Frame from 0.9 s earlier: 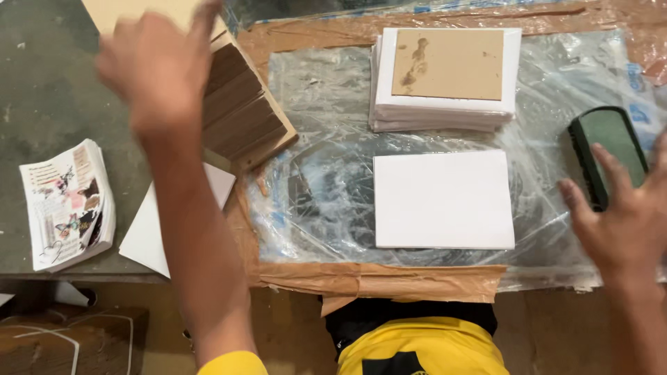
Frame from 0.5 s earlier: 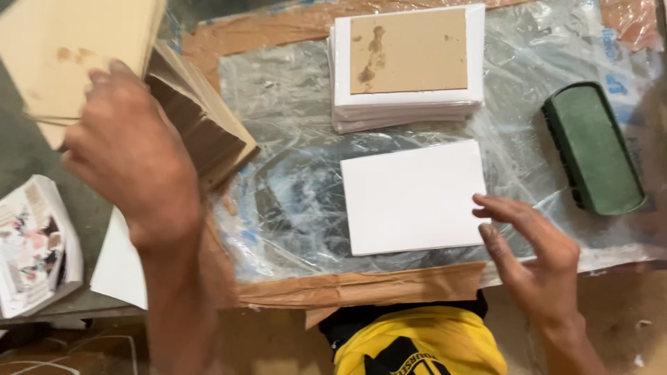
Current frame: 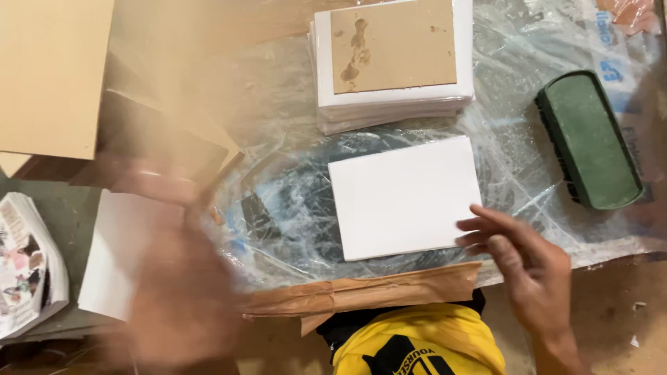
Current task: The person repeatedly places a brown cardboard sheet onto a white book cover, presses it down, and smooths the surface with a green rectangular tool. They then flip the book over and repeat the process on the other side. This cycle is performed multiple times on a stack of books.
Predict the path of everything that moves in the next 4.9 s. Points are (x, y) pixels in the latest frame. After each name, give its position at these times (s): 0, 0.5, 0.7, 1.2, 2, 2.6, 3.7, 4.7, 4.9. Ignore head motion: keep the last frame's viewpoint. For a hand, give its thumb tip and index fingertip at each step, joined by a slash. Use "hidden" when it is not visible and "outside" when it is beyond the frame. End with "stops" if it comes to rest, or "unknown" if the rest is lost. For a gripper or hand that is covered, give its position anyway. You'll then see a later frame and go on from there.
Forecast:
brown cardboard sheet: (175, 94) (408, 206) (408, 207) (405, 199) (405, 202) (407, 196) stops
left hand: (266, 215)/(274, 195) (385, 257)/(393, 241) (382, 260)/(393, 240) (372, 214)/(356, 178) (374, 200)/(335, 170) (375, 200)/(339, 170) (374, 232)/(348, 206) (390, 245)/(356, 188) (386, 231)/(351, 179)
right hand: (493, 237)/(480, 210) (464, 227)/(467, 195) (468, 229)/(466, 197) (448, 214)/(452, 188) (412, 229)/(418, 190) (413, 229)/(423, 193) (414, 230)/(425, 194) (417, 232)/(435, 194) (435, 261)/(435, 242)

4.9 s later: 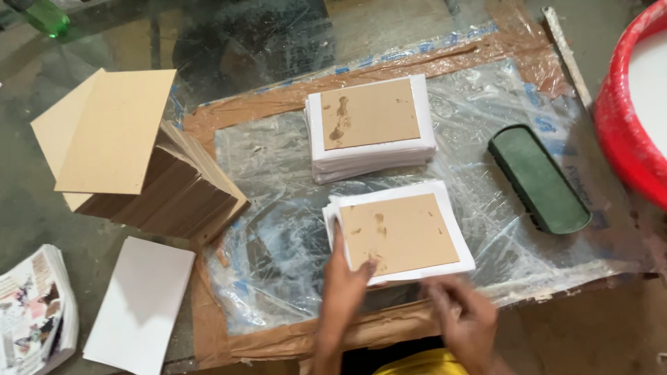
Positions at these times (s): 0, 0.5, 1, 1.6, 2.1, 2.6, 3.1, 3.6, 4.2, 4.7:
brown cardboard sheet: (398, 234) (403, 233) (384, 128) (398, 42) (383, 112) (376, 107) stops
white cover sheet: (400, 233) (406, 234) (388, 128) (396, 42) (378, 112) stops
white cover sheet: hidden hidden (384, 186) (378, 162) (243, 265) (381, 244) (403, 228) (411, 225) stops
green rectangular brush: (540, 179) (540, 179) (540, 179) (540, 179) (540, 179) (540, 179) (540, 179) (556, 145) outside (531, 151)
left hand: (374, 257)/(341, 214) (373, 261)/(341, 208) (343, 157)/(313, 112) (338, 180)/(312, 164) (221, 288)/(208, 271) (327, 252)/(325, 231) (356, 240)/(335, 220) (368, 249)/(346, 209) (369, 268)/(353, 219) (370, 268)/(356, 217)
right hand: (422, 282)/(421, 267) (438, 240)/(449, 195) (427, 127)/(432, 94) (443, 62)/(448, 32) (406, 121)/(427, 88) (443, 224)/(431, 202) (447, 230)/(475, 192) (534, 191)/(559, 147) outside (509, 196)/(522, 151)

